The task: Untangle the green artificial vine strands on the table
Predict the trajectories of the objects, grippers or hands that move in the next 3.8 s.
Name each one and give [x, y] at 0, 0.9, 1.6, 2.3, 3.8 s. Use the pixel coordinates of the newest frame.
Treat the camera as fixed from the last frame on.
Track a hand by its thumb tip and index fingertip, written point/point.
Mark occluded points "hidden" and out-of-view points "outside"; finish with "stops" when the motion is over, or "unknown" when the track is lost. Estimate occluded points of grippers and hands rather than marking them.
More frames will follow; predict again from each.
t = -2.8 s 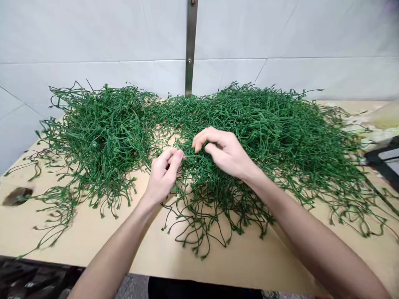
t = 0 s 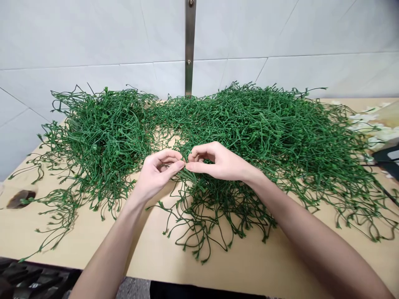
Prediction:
left hand: [188, 166]/[183, 163] [189, 165]/[187, 166] [190, 166]/[188, 164] [184, 156]/[177, 154] [192, 167]/[181, 162]
right hand: [188, 168]/[192, 171] [192, 168]/[198, 173] [190, 168]/[195, 175] [188, 158]/[189, 164] [189, 163]/[190, 169]

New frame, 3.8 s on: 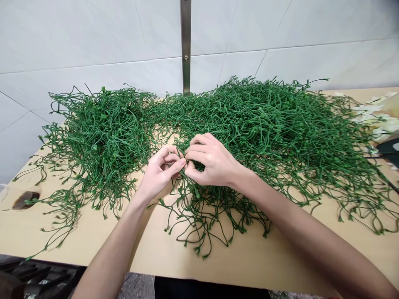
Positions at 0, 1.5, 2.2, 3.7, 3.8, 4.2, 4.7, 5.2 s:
green artificial vine strand: [184, 164] [180, 162] [184, 163] [181, 158] [180, 158] [178, 160] [174, 162] [173, 168]
left hand: [190, 164]/[179, 160] [185, 161]/[176, 154] [188, 164]/[181, 159] [185, 156]/[178, 155] [185, 156]/[178, 155] [184, 156]/[178, 154] [178, 152]/[174, 148] [178, 157]/[172, 153]
right hand: [187, 161]/[189, 167] [184, 161]/[189, 166] [186, 167]/[187, 167] [179, 161]/[188, 162] [175, 164]/[185, 165] [181, 157]/[180, 162] outside [205, 278]/[195, 263]

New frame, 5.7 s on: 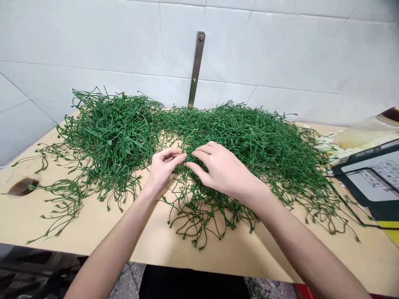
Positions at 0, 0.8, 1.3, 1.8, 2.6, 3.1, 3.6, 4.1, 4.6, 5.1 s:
green artificial vine strand: [185, 160] [186, 158] [186, 157] [184, 155] [183, 154] [183, 155] [180, 153] [184, 153] [186, 154] [188, 157]
left hand: [190, 157]/[184, 153] [190, 155]/[185, 156] [191, 155]/[186, 160] [187, 149]/[181, 151] [187, 152]/[180, 147] [189, 151]/[179, 162] [184, 145]/[178, 152] [189, 150]/[178, 158] [189, 153]/[185, 158] [192, 155]/[185, 162]
right hand: [192, 163]/[195, 161] [189, 156]/[189, 163] [190, 158]/[193, 167] [199, 146]/[192, 150] [186, 156]/[187, 163] [188, 156]/[188, 164] [194, 149]/[186, 148] [188, 154]/[183, 153] [192, 153]/[189, 163] [192, 161]/[196, 167]

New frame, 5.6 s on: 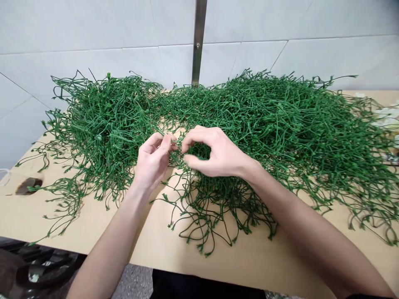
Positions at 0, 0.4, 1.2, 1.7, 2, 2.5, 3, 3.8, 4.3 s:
green artificial vine strand: [176, 148] [183, 127] [184, 134] [185, 140] [187, 135] [191, 138] [181, 138] [180, 138] [187, 143]
left hand: [175, 136]/[169, 144] [170, 136]/[164, 121] [176, 142]/[179, 143] [177, 143]/[181, 142] [183, 148]/[187, 148] [185, 149]/[185, 157] [184, 144]/[181, 145] [182, 147]/[173, 162] [186, 150]/[175, 164]
right hand: [187, 157]/[184, 156] [191, 137]/[186, 135] [189, 131]/[190, 137] [192, 142]/[189, 149] [192, 147]/[194, 155] [191, 150]/[192, 156] [182, 148]/[180, 146] [181, 156]/[189, 155] [187, 154]/[193, 159]

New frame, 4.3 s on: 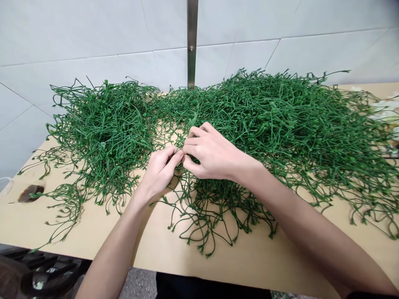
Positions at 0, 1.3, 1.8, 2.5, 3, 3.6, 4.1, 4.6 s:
green artificial vine strand: [183, 145] [175, 139] [179, 140] [183, 143] [186, 146] [179, 142] [181, 146] [183, 151]
left hand: [183, 152]/[172, 167] [179, 145]/[174, 147] [181, 147]/[178, 150] [181, 152]/[180, 153] [185, 152]/[185, 156] [178, 147]/[178, 149] [181, 149]/[180, 155] [186, 152]/[183, 161]
right hand: [184, 156]/[190, 161] [180, 150]/[178, 155] [180, 152]/[182, 158] [185, 150]/[190, 157] [185, 153]/[188, 163] [174, 153]/[180, 154] [183, 151]/[192, 159] [185, 154]/[191, 161]

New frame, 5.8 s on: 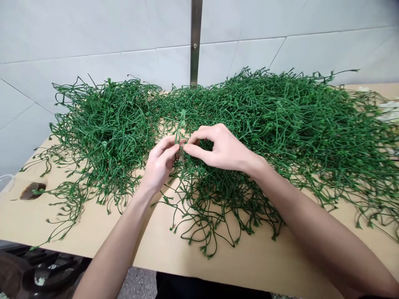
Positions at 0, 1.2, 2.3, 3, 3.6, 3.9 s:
green artificial vine strand: [180, 140] [191, 147] [184, 136] [180, 141] [182, 140] [184, 142]
left hand: [181, 145]/[185, 143] [189, 150]/[186, 158] [179, 141]/[174, 150] [179, 140]/[178, 144] [188, 147]/[178, 157] [191, 149]/[185, 156]
right hand: [186, 148]/[189, 156] [193, 154]/[206, 163] [195, 142]/[188, 151] [179, 155]/[181, 160] [187, 152]/[190, 159] [188, 152]/[194, 160]

